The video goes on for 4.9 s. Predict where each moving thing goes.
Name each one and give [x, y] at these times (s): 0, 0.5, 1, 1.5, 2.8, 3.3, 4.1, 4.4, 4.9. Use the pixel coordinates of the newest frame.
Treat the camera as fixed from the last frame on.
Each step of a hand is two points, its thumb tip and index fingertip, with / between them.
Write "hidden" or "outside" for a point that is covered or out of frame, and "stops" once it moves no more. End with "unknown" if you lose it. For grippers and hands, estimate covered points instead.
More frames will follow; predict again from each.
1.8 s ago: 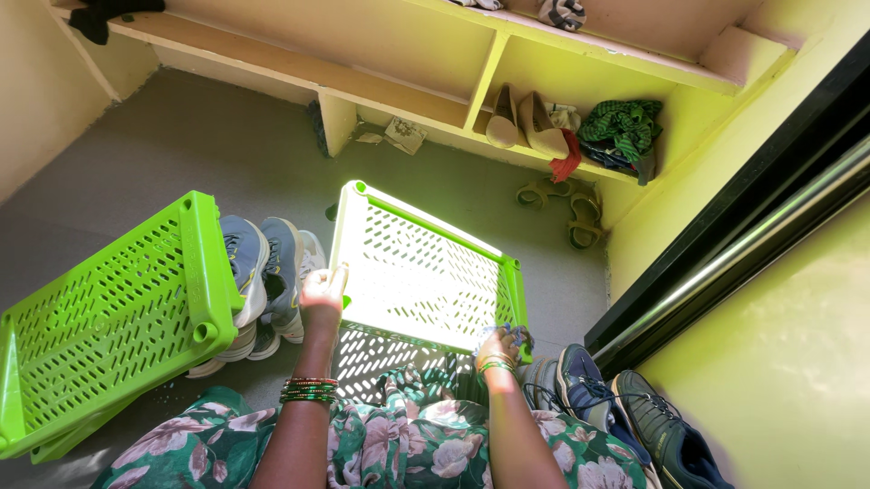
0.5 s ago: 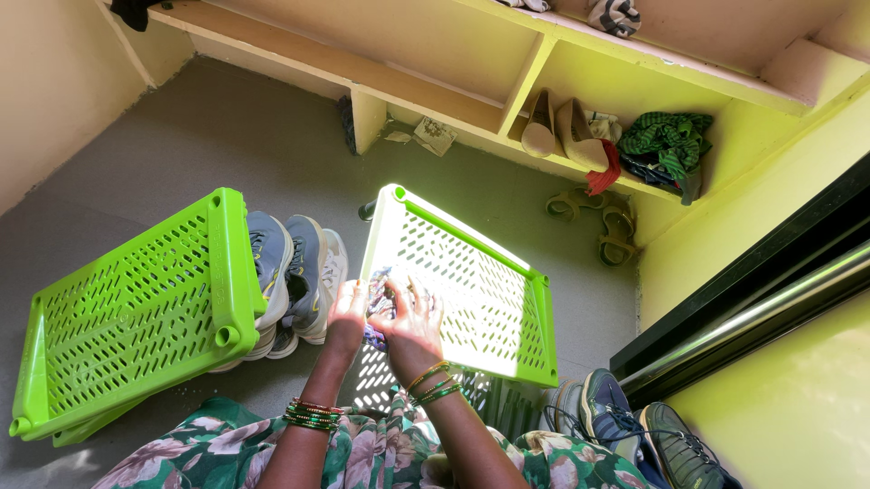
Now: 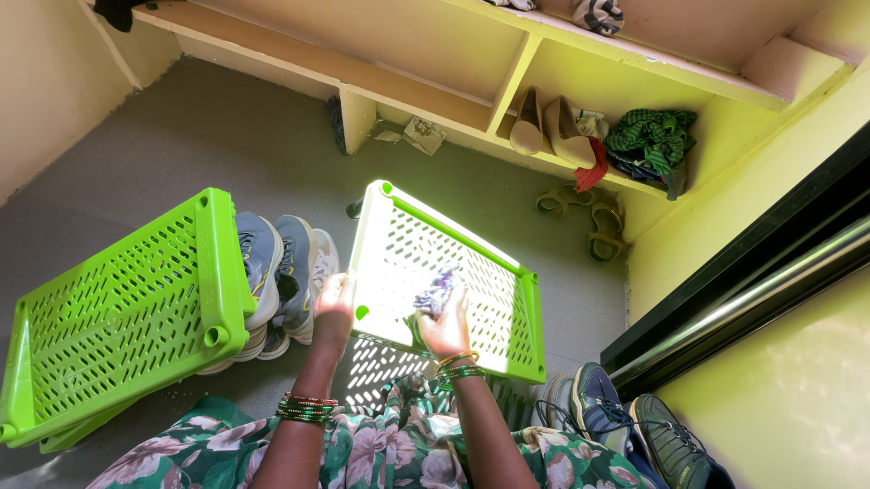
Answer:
green perforated plastic rack shelf: [446, 284] [442, 286] [439, 286] [437, 287] [439, 299] [446, 298] [461, 301] [465, 306] [460, 301]
purple and white patterned cloth: [435, 295] [402, 282] [418, 282] [428, 278] [465, 270] [410, 243] [438, 250] [445, 256] [413, 269]
left hand: [350, 284]/[348, 276] [352, 290]/[338, 278] [349, 278]/[338, 278] [341, 286]/[333, 287] [353, 270]/[338, 276] [348, 276]/[338, 276] [354, 278]/[352, 279] stops
right hand: [421, 311]/[444, 281] [406, 326]/[405, 290] [385, 318]/[413, 288] [416, 307]/[420, 293] [436, 294]/[448, 273] [407, 296]/[397, 258] [411, 273]/[421, 239] [415, 286]/[416, 239] [396, 299]/[388, 292]

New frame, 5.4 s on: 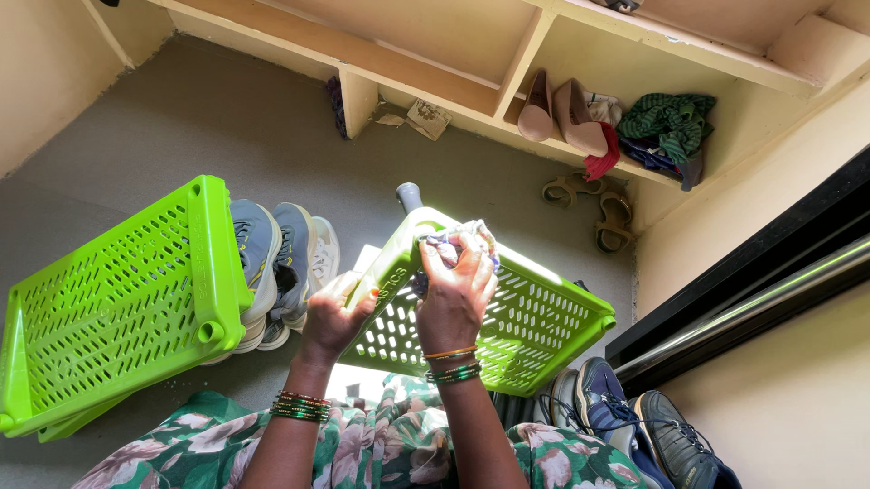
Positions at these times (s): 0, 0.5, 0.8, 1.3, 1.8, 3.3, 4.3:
green perforated plastic rack shelf: [470, 310] [472, 310] [472, 311] [472, 309] [447, 295] [432, 283] [457, 287]
purple and white patterned cloth: [459, 247] [437, 263] [461, 246] [486, 272] [444, 273] [453, 332] [496, 344]
left hand: [377, 295]/[366, 287] [377, 293]/[362, 280] [376, 296]/[362, 280] [370, 288]/[361, 279] [366, 277]/[336, 248] [341, 257]/[316, 235] [389, 292]/[353, 268]
right hand: [439, 282]/[427, 241] [436, 283]/[431, 244] [449, 273]/[461, 226] [497, 278]/[500, 240] [452, 289]/[451, 243] [484, 305]/[486, 317] [508, 319]/[493, 313]

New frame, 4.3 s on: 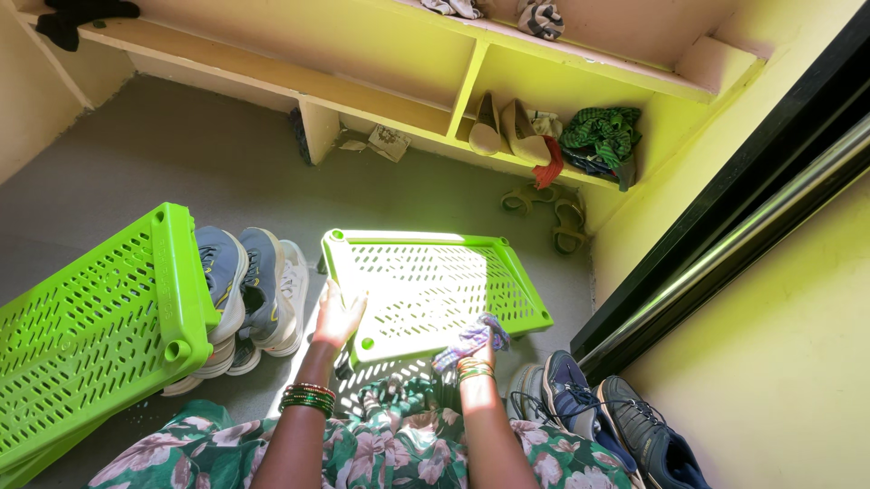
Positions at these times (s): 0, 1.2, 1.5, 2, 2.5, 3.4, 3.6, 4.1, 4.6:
purple and white patterned cloth: [470, 342] [431, 366] [455, 350] [489, 376] [475, 396] [472, 377] [478, 354] [473, 325] [484, 301]
left hand: [364, 298]/[328, 279] [402, 314]/[394, 292] outside/[480, 479] outside outside outside outside [388, 326]/[398, 328] [372, 340]/[381, 340]
right hand: [480, 317]/[465, 314] [442, 339]/[440, 348] [472, 326]/[472, 336] [505, 358]/[496, 352] [491, 373]/[481, 370] [497, 363]/[482, 359] [488, 334]/[478, 332] [479, 311]/[476, 311] [460, 318]/[503, 302]

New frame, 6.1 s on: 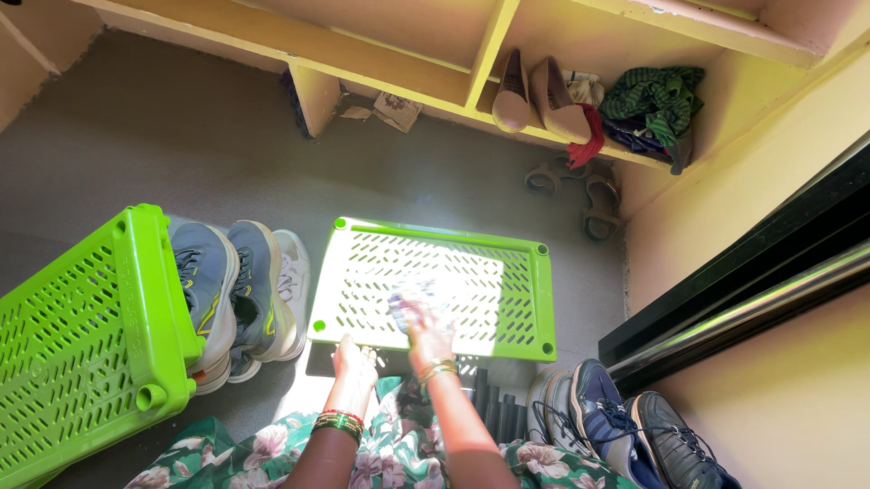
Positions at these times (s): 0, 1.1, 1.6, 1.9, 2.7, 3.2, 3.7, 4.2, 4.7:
purple and white patterned cloth: [415, 302] [538, 321] [352, 296] [457, 279] [359, 325] [349, 314] [428, 309] [349, 311] [454, 319]
left hand: [346, 335]/[351, 336] [351, 334]/[362, 331] [345, 331]/[361, 325] [346, 332]/[340, 337] [333, 333]/[328, 348] [333, 334]/[334, 337] [328, 335]/[325, 334] [321, 331]/[328, 326] [334, 329]/[330, 330]
right hand: [416, 342]/[409, 322] [488, 323]/[523, 314] [365, 350]/[351, 327] [455, 319]/[455, 293] [394, 322]/[390, 327] [364, 357]/[347, 339] [442, 340]/[440, 314] [369, 351]/[351, 328] [448, 362]/[446, 326]

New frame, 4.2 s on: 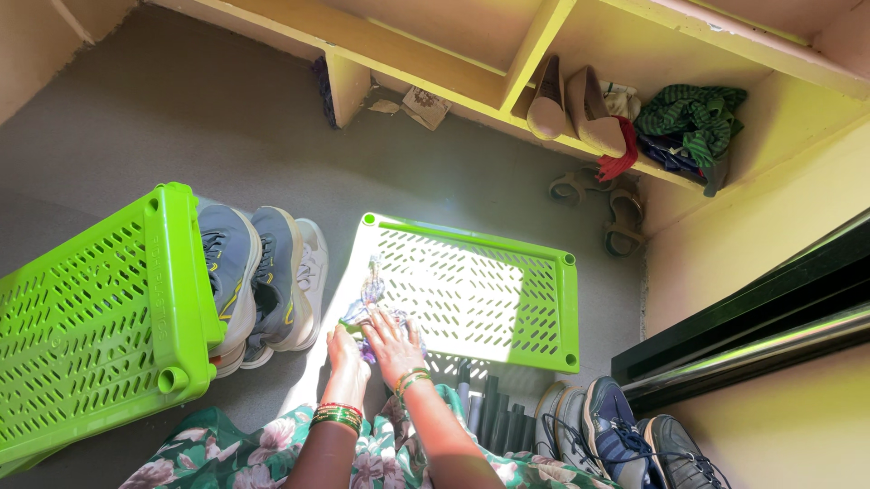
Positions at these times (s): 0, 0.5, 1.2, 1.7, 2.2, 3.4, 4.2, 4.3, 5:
purple and white patterned cloth: [368, 307] [473, 325] [453, 320] [436, 320] [447, 317] [424, 321] [433, 305] [440, 309] [468, 308]
left hand: [337, 325]/[344, 319] [351, 323]/[346, 323] [398, 321]/[397, 323] [415, 348]/[403, 322] [416, 351]/[395, 321] [415, 349]/[409, 320] [418, 368]/[422, 328] [423, 368]/[422, 330] [427, 365]/[426, 329]
right hand: [385, 349]/[369, 324] [463, 367]/[464, 332] [450, 364]/[455, 319] [447, 369]/[444, 336] [461, 353]/[454, 330] [416, 339]/[420, 306] [418, 328]/[420, 308] [428, 332]/[426, 311] [459, 334]/[454, 304]

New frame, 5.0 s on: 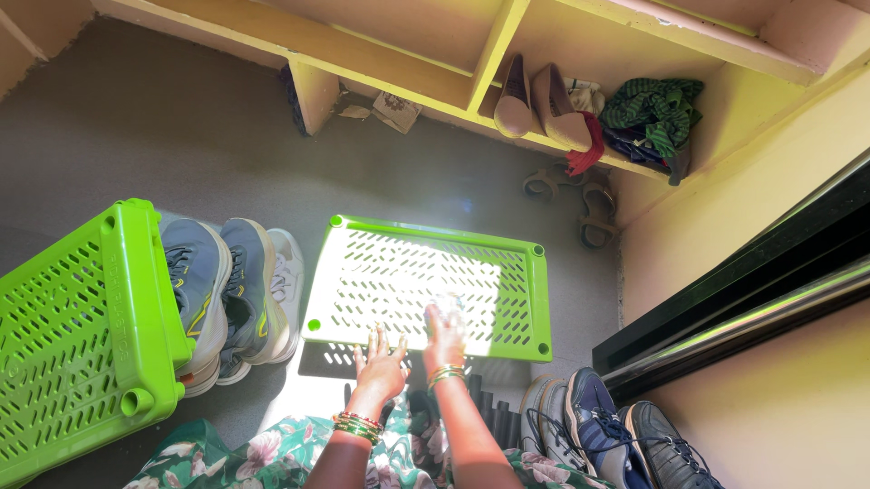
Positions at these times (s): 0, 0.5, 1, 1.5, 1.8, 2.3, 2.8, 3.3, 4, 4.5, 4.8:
purple and white patterned cloth: [444, 311] [522, 324] [523, 324] [529, 314] [532, 295] [519, 261] [402, 269] [395, 278] [342, 291] [356, 248] [397, 234]
left hand: [406, 371]/[404, 335] [407, 371]/[404, 334] [435, 384]/[434, 345] [439, 381]/[427, 344] [438, 381]/[429, 343] [436, 383]/[431, 342] [411, 382]/[419, 370] [385, 356]/[370, 322] [375, 351]/[354, 325] [364, 363]/[344, 332] [377, 362]/[341, 330]
right hand: [437, 337]/[431, 308] [494, 331]/[519, 313] [500, 345]/[512, 315] [515, 335]/[519, 305] [521, 313]/[518, 288] [504, 268]/[511, 248] [413, 293]/[393, 273] [396, 303]/[381, 284] [341, 317]/[327, 294] [365, 273]/[343, 245] [389, 247]/[388, 225]

